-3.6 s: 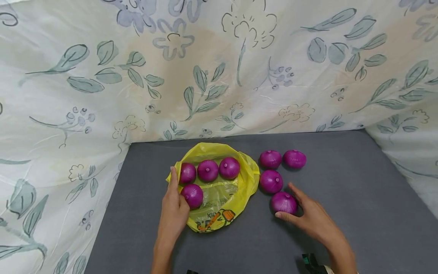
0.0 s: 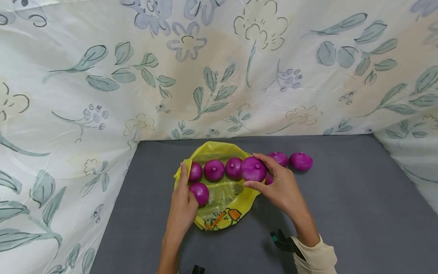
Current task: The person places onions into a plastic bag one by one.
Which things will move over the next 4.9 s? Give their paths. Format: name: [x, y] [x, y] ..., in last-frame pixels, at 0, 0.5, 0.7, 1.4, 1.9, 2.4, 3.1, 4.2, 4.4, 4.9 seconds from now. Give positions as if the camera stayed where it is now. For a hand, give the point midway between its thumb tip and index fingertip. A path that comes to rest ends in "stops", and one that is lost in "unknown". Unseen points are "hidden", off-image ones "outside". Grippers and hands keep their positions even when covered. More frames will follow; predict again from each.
purple onion: [253, 170] [247, 168] [245, 168] [239, 170] [232, 173] [224, 179] [220, 182] [219, 186] stops
right hand: [250, 170] [245, 168] [243, 168] [236, 170] [228, 174] [221, 179] [218, 183] [217, 187] stops

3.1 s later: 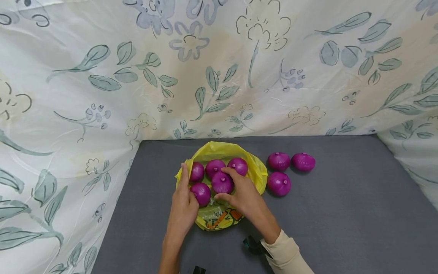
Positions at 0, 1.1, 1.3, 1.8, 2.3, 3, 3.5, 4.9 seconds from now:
right hand: [219, 184] [219, 187] [218, 187] [217, 188] [218, 188] [236, 163] [265, 150] [289, 180]

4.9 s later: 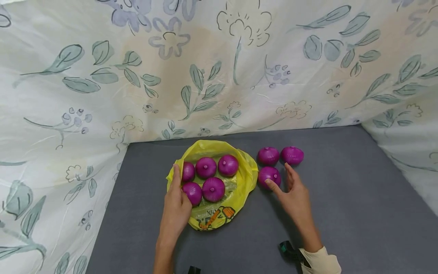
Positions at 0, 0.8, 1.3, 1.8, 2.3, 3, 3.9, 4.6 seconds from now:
purple onion: [269, 178] [268, 178] [269, 178] [271, 174] [271, 169] [267, 168] [254, 167] [243, 170]
right hand: [279, 173] [271, 177] [272, 177] [274, 174] [273, 169] [268, 168] [255, 165] [244, 171]

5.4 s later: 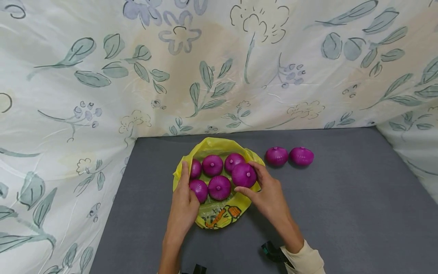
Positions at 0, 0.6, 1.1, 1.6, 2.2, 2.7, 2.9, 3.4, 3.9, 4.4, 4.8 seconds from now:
right hand: [244, 177] [241, 182] [238, 182] [237, 181] [238, 178] [247, 164] [261, 155] [291, 146] [308, 145] [315, 148] [310, 150]

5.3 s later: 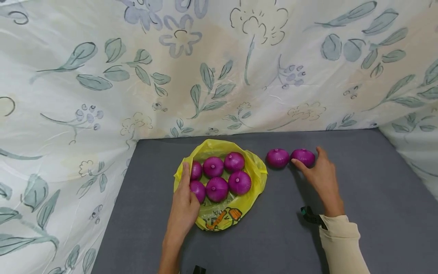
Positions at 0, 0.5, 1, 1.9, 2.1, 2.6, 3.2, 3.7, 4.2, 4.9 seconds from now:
purple onion: [302, 158] [303, 157] [302, 157] [300, 148] [293, 148] [284, 149] [270, 155] [254, 164] [239, 172] [218, 188]
right hand: [310, 153] [307, 155] [306, 156] [304, 145] [297, 146] [287, 149] [270, 154] [255, 163] [239, 171] [218, 190]

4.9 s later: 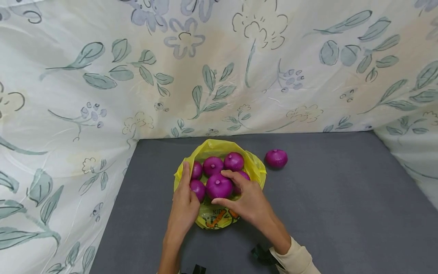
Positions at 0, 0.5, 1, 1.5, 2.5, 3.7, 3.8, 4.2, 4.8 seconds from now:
purple onion: [219, 186] [211, 198] [206, 205] [205, 208] [207, 212] stops
right hand: [218, 189] [209, 201] [203, 206] [202, 210] [205, 213] [234, 168] [242, 161] [268, 141] [288, 133]

